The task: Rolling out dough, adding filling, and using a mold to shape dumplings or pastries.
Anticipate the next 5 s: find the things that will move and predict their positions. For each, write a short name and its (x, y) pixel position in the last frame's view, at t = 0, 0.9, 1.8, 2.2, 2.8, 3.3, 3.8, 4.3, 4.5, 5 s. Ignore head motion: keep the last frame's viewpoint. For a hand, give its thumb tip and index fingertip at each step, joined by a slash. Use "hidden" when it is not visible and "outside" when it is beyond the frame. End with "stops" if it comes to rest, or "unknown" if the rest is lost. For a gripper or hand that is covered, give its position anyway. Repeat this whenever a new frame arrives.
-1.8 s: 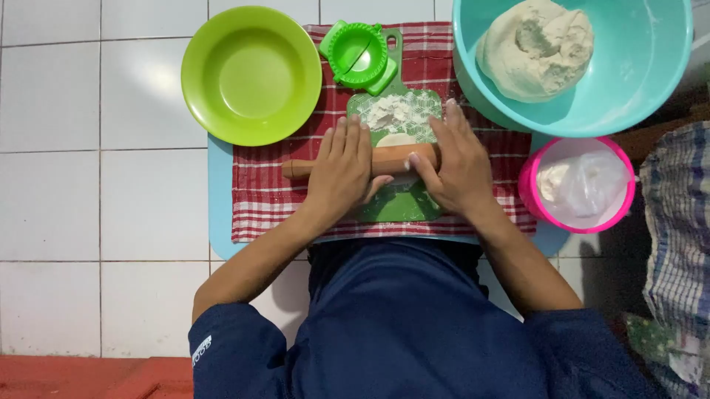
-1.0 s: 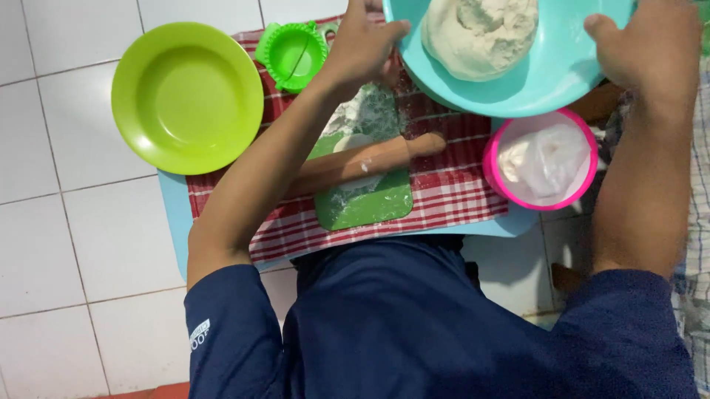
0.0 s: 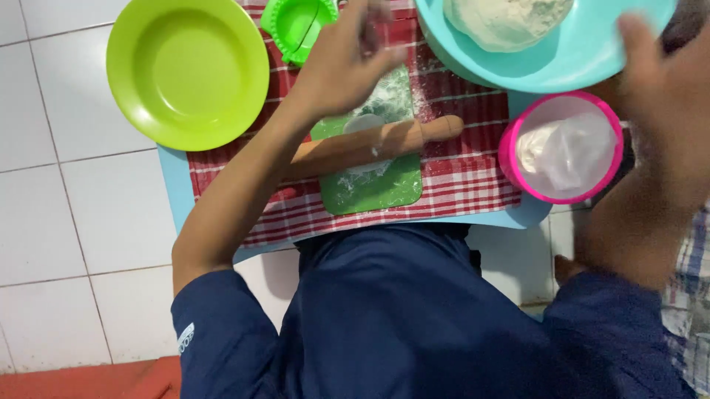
wooden rolling pin: (357, 149) (344, 112) (344, 123) (346, 143) (354, 162) (358, 184) (352, 159) (342, 137) (355, 169) (337, 131)
flat dough wrapper: (366, 144) (365, 146) (365, 160) (366, 158) (364, 157) (366, 165) (362, 161) stops
left hand: (401, 56)/(392, 36) (329, 154)/(318, 133) (333, 165)/(302, 146) (352, 161)/(331, 140) (378, 179)/(327, 120) (385, 222)/(332, 152) (381, 187)/(329, 115) (360, 137)/(316, 88) (380, 208)/(326, 142) (359, 131)/(316, 70)
right hand: (597, 52)/(641, 28) (377, 154)/(385, 139) (393, 151)/(403, 157) (381, 115)/(387, 95) (388, 146)/(403, 99) (385, 181)/(406, 134) (374, 142)/(396, 96) (355, 104)/(382, 43) (372, 169)/(395, 114) (351, 82)/(372, 22)

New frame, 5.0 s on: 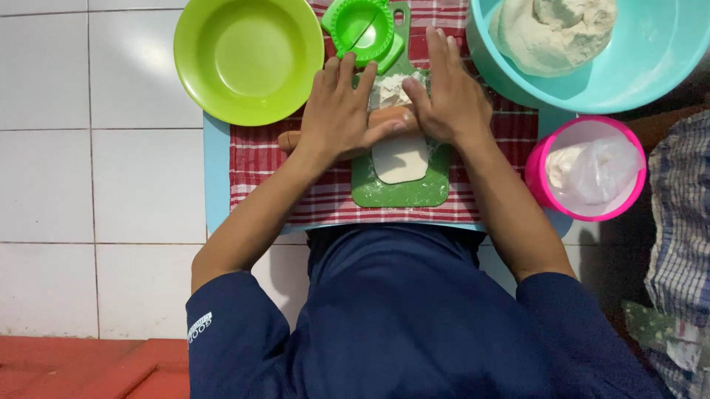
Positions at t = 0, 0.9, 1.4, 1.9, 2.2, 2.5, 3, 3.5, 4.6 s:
wooden rolling pin: (379, 124) (390, 155) (388, 156) (381, 135) (378, 120) (379, 122) (374, 118) (374, 115) (377, 128)
left hand: (401, 125)/(370, 65) (404, 187)/(381, 124) (385, 179)/(388, 137) (374, 159)/(368, 125) (369, 150)/(361, 114) (367, 155)/(361, 113) (363, 151)/(352, 111) (363, 144)/(345, 115) (396, 129)/(364, 77)
right hand: (403, 79)/(429, 28) (457, 114)/(441, 106) (450, 123)/(433, 140) (439, 159)/(431, 155) (395, 168)/(397, 137) (394, 154)/(397, 129) (412, 130)/(424, 133) (423, 144)/(428, 135) (409, 93)/(421, 67)

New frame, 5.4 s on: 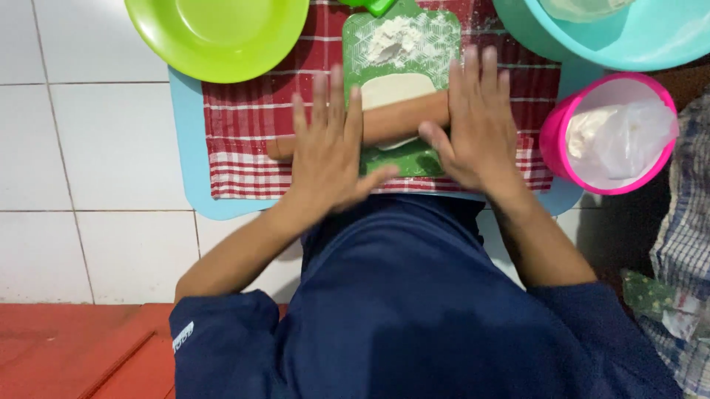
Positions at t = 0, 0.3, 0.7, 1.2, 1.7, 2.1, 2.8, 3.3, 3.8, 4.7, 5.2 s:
wooden rolling pin: (388, 121) (375, 82) (374, 80) (392, 136) (388, 131) (385, 124) (382, 134) (377, 131) (374, 131) (395, 94) (403, 135)
flat dough wrapper: (397, 111) (400, 111) (398, 107) (409, 127) (404, 120) (394, 115) (407, 120) (400, 102) (443, 80) (409, 120) (406, 115)
left hand: (402, 170)/(357, 83) (392, 99)/(346, 6) (395, 102)/(344, 10) (412, 226)/(367, 130) (372, 167)/(367, 100) (363, 146)/(377, 78) (360, 139)/(391, 84) (372, 118)/(405, 105) (321, 111)/(319, 100) (364, 123)/(359, 80) (405, 188)/(371, 119)
right hand: (420, 121)/(456, 59) (409, 42)/outside (423, 52)/outside (438, 172)/(460, 104) (406, 154)/(426, 95) (397, 113)/(386, 93) (407, 130)/(386, 107) (425, 89)/(405, 90) (474, 61)/(458, 69) (466, 58)/(469, 50) (436, 133)/(470, 81)

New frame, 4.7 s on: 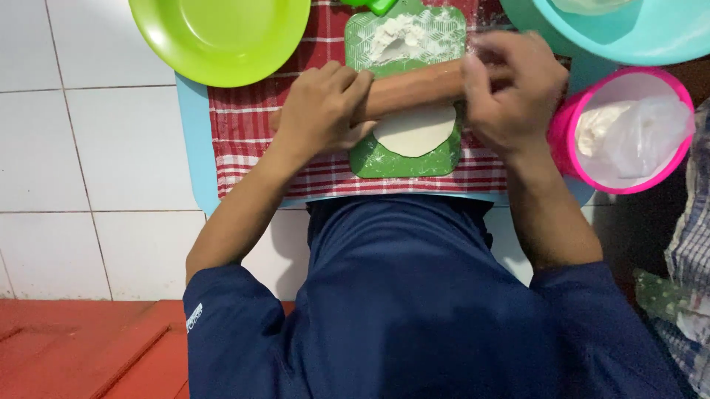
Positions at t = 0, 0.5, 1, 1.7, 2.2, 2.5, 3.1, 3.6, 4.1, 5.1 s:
wooden rolling pin: (399, 94) (408, 136) (386, 65) (409, 148) (416, 159) (407, 144) (405, 139) (406, 140) (398, 139) (381, 168)
flat dough wrapper: (414, 120) (411, 115) (410, 111) (427, 141) (429, 156) (410, 136) (412, 129) (416, 130) (416, 129) (411, 115)
left hand: (369, 123)/(362, 81) (409, 189)/(375, 120) (372, 53)/(362, 2) (416, 236)/(386, 138) (413, 231)/(394, 139) (373, 168)/(386, 124) (365, 171)/(385, 100) (362, 166)/(389, 95) (364, 162)/(394, 90) (353, 161)/(376, 149)
right hand: (471, 58)/(474, 49) (442, 133)/(476, 79) unknown

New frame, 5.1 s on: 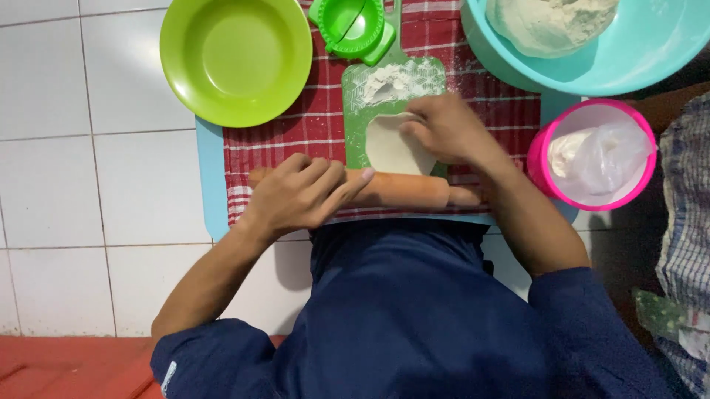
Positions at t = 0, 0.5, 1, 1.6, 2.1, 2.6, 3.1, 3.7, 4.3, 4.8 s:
wooden rolling pin: (372, 188) (340, 130) (375, 122) (392, 156) (368, 110) (401, 170) (409, 178) (400, 172) (372, 185) (318, 79)
flat dough wrapper: (398, 145) (393, 154) (397, 145) (394, 147) (396, 144) (408, 160) (410, 174) (391, 162) (434, 131) (446, 133)
left hand: (347, 183)/(366, 172) (282, 148)/(254, 113) (334, 148)/(331, 86) (396, 205)/(353, 136) (373, 128)/(327, 61) (390, 231)/(357, 162) (380, 208)/(371, 173) (374, 200)/(368, 141) (335, 176)/(345, 160) (312, 133)/(276, 116)
right hand: (407, 128)/(401, 124) (422, 133)/(418, 143) (448, 130)/(451, 117) (422, 151)/(446, 110) unknown

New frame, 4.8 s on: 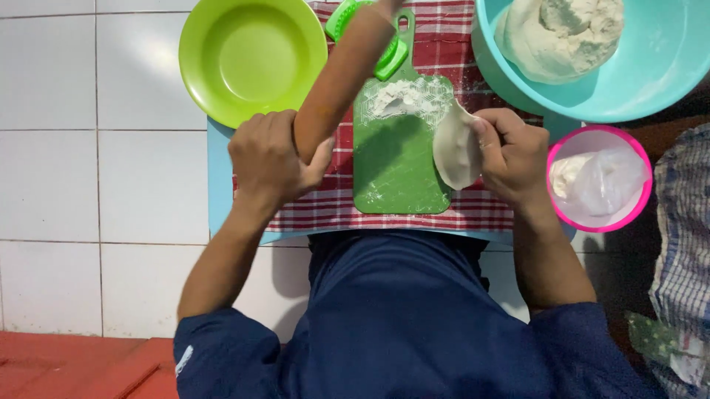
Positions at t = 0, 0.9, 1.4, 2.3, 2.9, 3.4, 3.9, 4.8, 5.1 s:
wooden rolling pin: (336, 89) (338, 104) (342, 104) (337, 107) stops
flat dough wrapper: (457, 147) (447, 157) (417, 172) (435, 157) (440, 161) (434, 159) (428, 165) (436, 158) (466, 152)
green dumpling mold: (369, 40) (369, 40) (369, 40) (369, 40) (383, 44) (379, 32) (383, 24) (413, 11) (357, 114)
left hand: (328, 139)/(294, 121) (348, 153)/(314, 146) (350, 155)/(316, 149) (445, 132)/(438, 126) (387, 12)/(393, 19) (372, 6)/(404, 1) outside (387, 26)/(378, 0) (335, 103)/(320, 83)
right hand: (478, 114)/(469, 121) (463, 127)/(455, 132) (425, 157)/(416, 154) (506, 139)/(431, 119) (489, 153)/(440, 134) (476, 161)/(429, 139) (467, 167)/(423, 142) (470, 151)/(438, 125) (505, 156)/(480, 114)

